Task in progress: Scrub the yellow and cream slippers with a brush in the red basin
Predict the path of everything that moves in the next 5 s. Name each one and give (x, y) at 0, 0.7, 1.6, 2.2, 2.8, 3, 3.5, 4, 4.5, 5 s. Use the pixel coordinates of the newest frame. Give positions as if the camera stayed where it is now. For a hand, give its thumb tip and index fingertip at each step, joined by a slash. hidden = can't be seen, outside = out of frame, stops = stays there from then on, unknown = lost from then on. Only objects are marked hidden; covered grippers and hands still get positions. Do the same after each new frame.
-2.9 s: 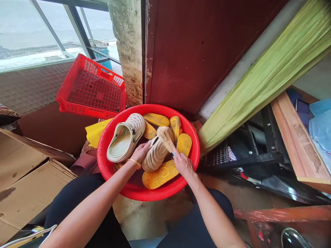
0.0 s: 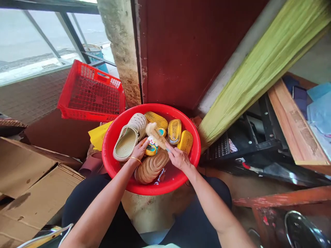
scrub brush with blue handle: (157, 136) (157, 136) (155, 133) (163, 152) (172, 154) (182, 137) (160, 133) (151, 134) (155, 134) (166, 121)
yellow cartoon slipper with teal insole: (155, 143) (173, 141) (174, 138) (169, 137) (173, 135) (172, 135) (183, 131) (184, 132) (181, 132) (181, 139)
left hand: (150, 141)/(149, 139) (154, 146)/(151, 141) (145, 137)/(154, 139) (139, 133)/(148, 135) (151, 136)/(153, 136) (157, 141)/(149, 134) (160, 149)/(150, 131) (161, 151)/(155, 141) (160, 148)/(154, 138) (161, 157)/(154, 141)
right hand: (171, 153)/(168, 143) (169, 156)/(164, 146) (162, 154)/(158, 142) (181, 165)/(173, 157) (189, 165)/(181, 157) (190, 156)/(186, 144) (170, 154)/(167, 141) (165, 156)/(161, 143) (168, 154)/(163, 143) (172, 142)/(171, 131)

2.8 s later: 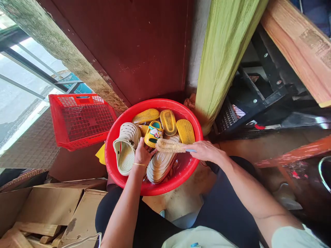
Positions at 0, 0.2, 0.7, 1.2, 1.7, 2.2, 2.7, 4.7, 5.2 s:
scrub brush with blue handle: (172, 147) (175, 127) (147, 134) (139, 139) (143, 137) (149, 118) (158, 141) (173, 122) (171, 128)
yellow cartoon slipper with teal insole: (153, 134) (153, 135) (148, 136) (154, 135) (151, 137) (156, 143) (155, 152) (150, 143) (153, 142)
left hand: (143, 138)/(148, 136) (151, 141)/(143, 135) (152, 151)/(137, 136) (156, 151)/(147, 142) (153, 149)/(145, 139) (159, 156)/(148, 142) (160, 148)/(150, 142) (147, 146)/(148, 140) (156, 150)/(150, 142)
right hand: (192, 151)/(183, 146) (190, 142)/(182, 132) (165, 151)/(158, 139) (162, 153)/(153, 143) (163, 151)/(155, 142) (163, 137)/(160, 126) (171, 151)/(164, 146) (179, 137)/(176, 126) (178, 143)/(173, 132)

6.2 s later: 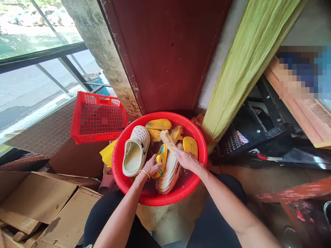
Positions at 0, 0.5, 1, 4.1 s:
scrub brush with blue handle: (169, 142) (173, 136) (178, 136) (174, 135)
cream clog with strap: (136, 150) (136, 150) (136, 150) (159, 157)
yellow cartoon slipper with teal insole: (160, 161) (165, 151) (169, 156) (180, 173)
left hand: (161, 164)/(160, 161) (164, 165)/(164, 156) (168, 169)/(174, 162) (153, 152)/(153, 156)
right hand: (177, 156)/(173, 146) (180, 152)/(177, 141) (184, 151)/(181, 140) (181, 149)/(178, 139)

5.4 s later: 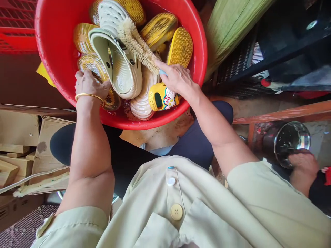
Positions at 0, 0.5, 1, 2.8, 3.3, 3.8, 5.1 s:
scrub brush with blue handle: (141, 48) (146, 53) (148, 56) (155, 84) (152, 76) (139, 78) (157, 52)
yellow shoe with white-edged sole: (99, 79) (102, 81) (104, 82) (96, 92) (78, 102) (60, 57) (133, 66)
right hand: (163, 75)/(157, 60) (165, 79)/(160, 63) (166, 82)/(161, 64) (166, 106)/(159, 91) (163, 99)/(158, 81) (151, 103)/(144, 91) (166, 84)/(160, 68)

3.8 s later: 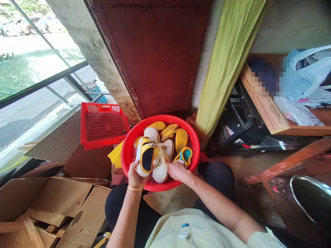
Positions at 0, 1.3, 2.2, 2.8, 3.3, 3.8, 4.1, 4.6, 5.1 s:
scrub brush with blue handle: (163, 154) (172, 142) (161, 160) (164, 161) (174, 140) (174, 144) (173, 146) (171, 159) (172, 161)
yellow shoe with white-edged sole: (146, 156) (163, 152) (161, 148) (163, 147) (165, 150) (167, 153) (168, 156) (170, 151) (169, 150)
left hand: (138, 160)/(143, 156) (166, 164)/(161, 154) (160, 164)/(152, 156) (163, 162)/(155, 155) (164, 164)/(157, 154) (166, 163)/(162, 154) (165, 167)/(165, 159) stops
right hand: (170, 168)/(165, 161) (177, 156)/(174, 148) (175, 172)/(166, 165) (179, 173)/(169, 165) (180, 151)/(175, 146) unknown

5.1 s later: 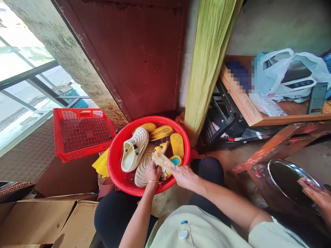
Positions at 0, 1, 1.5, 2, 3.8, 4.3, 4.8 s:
scrub brush with blue handle: (164, 162) (172, 148) (175, 146) (179, 145) (182, 142) (168, 142) (151, 151)
yellow shoe with white-edged sole: (161, 151) (157, 154) (131, 139) (130, 135) stops
yellow slipper with textured sole: (177, 145) (177, 145) (177, 145) (177, 145) (172, 137) (156, 135) (145, 159)
left hand: (157, 167)/(157, 162) (153, 161)/(151, 159) (125, 146)/(123, 147) (128, 144)/(125, 146) (173, 147)/(166, 141) (155, 141)/(150, 136) (150, 160)/(150, 156)
right hand: (179, 173)/(170, 167) (180, 164)/(175, 156) (181, 160)/(178, 151) (182, 154)/(182, 149) (184, 149)/(181, 144) (172, 152)/(169, 145) (161, 166)/(155, 157)

